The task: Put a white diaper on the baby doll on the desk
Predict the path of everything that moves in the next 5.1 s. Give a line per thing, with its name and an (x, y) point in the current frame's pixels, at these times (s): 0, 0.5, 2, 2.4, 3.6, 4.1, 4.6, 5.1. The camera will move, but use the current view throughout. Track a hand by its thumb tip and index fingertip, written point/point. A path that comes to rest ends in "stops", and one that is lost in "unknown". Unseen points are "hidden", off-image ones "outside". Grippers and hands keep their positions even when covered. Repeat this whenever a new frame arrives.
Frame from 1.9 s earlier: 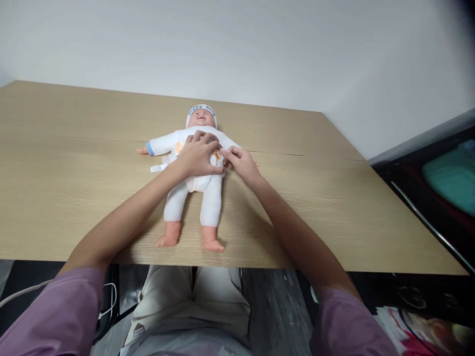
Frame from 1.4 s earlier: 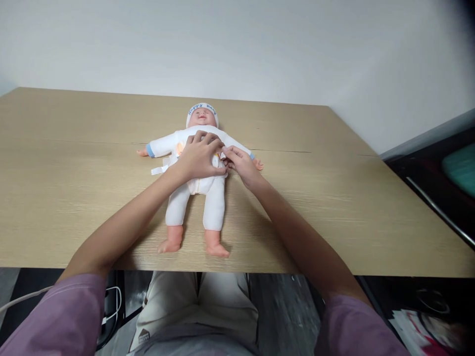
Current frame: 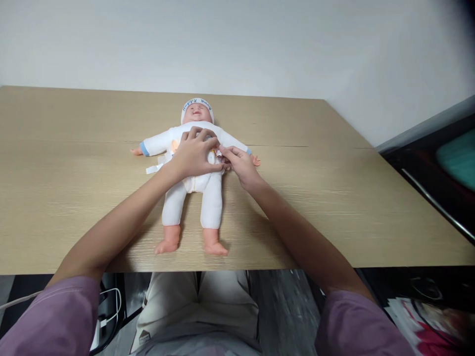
white diaper: (197, 178) (197, 178) (194, 168) (195, 167) (196, 170) (199, 170) (200, 170) (194, 168)
left hand: (224, 167)/(220, 150) (223, 166)/(219, 150) (171, 137)/(175, 134) (161, 160)/(152, 162) (184, 129)/(177, 150) (183, 144)/(176, 142) (182, 139)/(175, 146) (193, 192)/(190, 195)
right hand: (216, 143)/(221, 156) (217, 143)/(223, 157) (218, 170)/(206, 149) (218, 158)/(210, 144) (176, 120)/(189, 144) (183, 143)/(191, 150) (191, 144)/(194, 138) (200, 196)/(199, 195)

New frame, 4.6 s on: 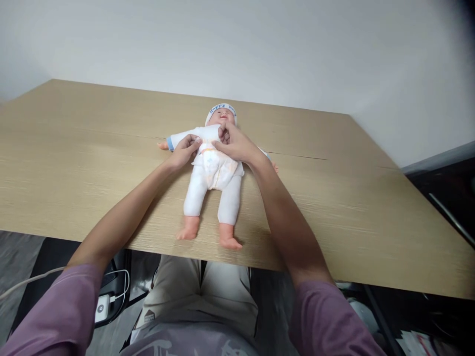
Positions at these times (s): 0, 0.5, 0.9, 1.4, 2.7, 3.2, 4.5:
left hand: (206, 138)/(198, 144) (213, 187)/(209, 189) (213, 190)/(203, 183) (211, 185)/(203, 188) (211, 176)/(195, 169) (212, 181)/(207, 180) (205, 163)/(202, 174)
right hand: (214, 143)/(217, 138) (220, 191)/(219, 190) (221, 190)/(225, 192) (221, 194)/(221, 192) (228, 187)/(239, 184) (227, 186)/(236, 184) (224, 180)/(232, 191)

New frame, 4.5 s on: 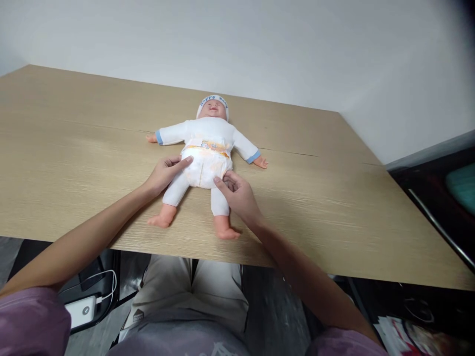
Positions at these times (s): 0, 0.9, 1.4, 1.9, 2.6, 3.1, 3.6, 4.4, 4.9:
right hand: (213, 177)/(221, 187) (212, 177)/(214, 182) (213, 176)/(213, 176) (211, 176)/(212, 179) (216, 174)/(219, 179) (207, 182)/(209, 180) (209, 181)/(211, 178) (219, 177)/(224, 181) (235, 174)/(237, 175)

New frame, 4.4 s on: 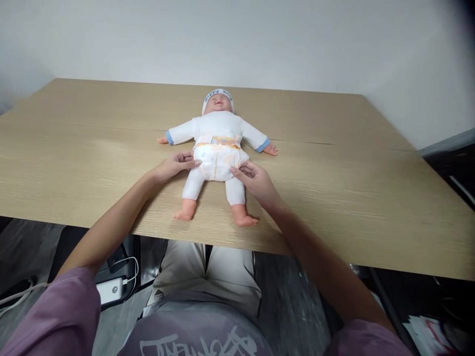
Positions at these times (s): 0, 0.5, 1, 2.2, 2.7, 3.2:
baby doll in white outfit: (217, 153) (217, 153) (217, 152) (228, 325) (225, 318) (224, 325)
white diaper: (218, 161) (218, 160) (218, 160) (245, 332) (240, 319) (242, 316)
left hand: (203, 162)/(204, 162) (187, 146)/(183, 146) (194, 134)/(184, 128) (172, 341)/(170, 311) (189, 329)/(185, 301) (231, 333)/(232, 326)
right hand: (230, 167)/(234, 172) (245, 165)/(247, 167) (239, 135)/(244, 129) (232, 272)/(218, 253) (239, 287)/(237, 282) (248, 267)/(247, 269)

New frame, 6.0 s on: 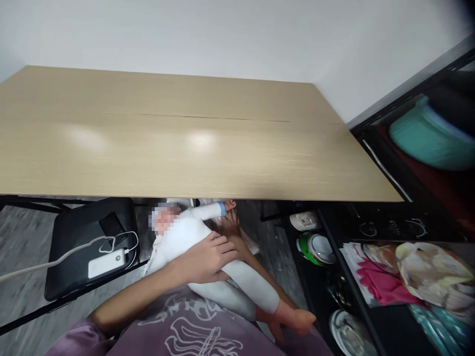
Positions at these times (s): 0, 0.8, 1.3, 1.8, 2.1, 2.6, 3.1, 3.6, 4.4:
baby doll in white outfit: (204, 259) (206, 259) (203, 259) (195, 267) (219, 267) (211, 197) (204, 170) (202, 138) (201, 126)
white diaper: (241, 233) (227, 227) (230, 230) stops
left hand: (231, 276)/(244, 261) (235, 283)/(244, 267) (214, 281)/(222, 265) (167, 274)/(155, 258) (164, 257)/(158, 239) (177, 182)/(176, 170) (175, 157)/(168, 155) (178, 127)/(170, 123) (166, 126)/(159, 113)
right hand: (216, 221)/(220, 207) (232, 223)/(238, 205) (201, 221)/(198, 215) (189, 222)/(182, 217) (228, 222)/(218, 210) (240, 178)/(242, 171) (231, 156)/(232, 149) (224, 127)/(225, 123) (237, 128)/(238, 121)

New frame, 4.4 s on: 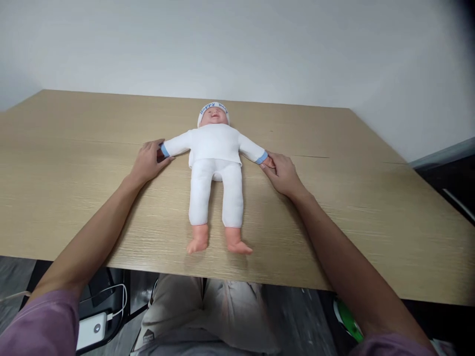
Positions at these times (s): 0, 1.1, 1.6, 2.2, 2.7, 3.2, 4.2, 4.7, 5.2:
white diaper: (237, 309) (237, 309) (237, 309) (237, 309) (241, 336) outside (215, 338) (211, 283) (215, 281)
left hand: (173, 159)/(166, 143) (173, 158)/(166, 143) (173, 158)/(166, 144) (207, 345)/(209, 340) (247, 327)/(232, 302) outside/(194, 332) unknown
right hand: (260, 165)/(261, 154) (253, 164)/(258, 150) (254, 163)/(258, 148) (280, 319)/(277, 307) (247, 314)/(242, 294) outside (194, 290)/(197, 253) (195, 286)/(196, 251) (198, 287)/(198, 255)

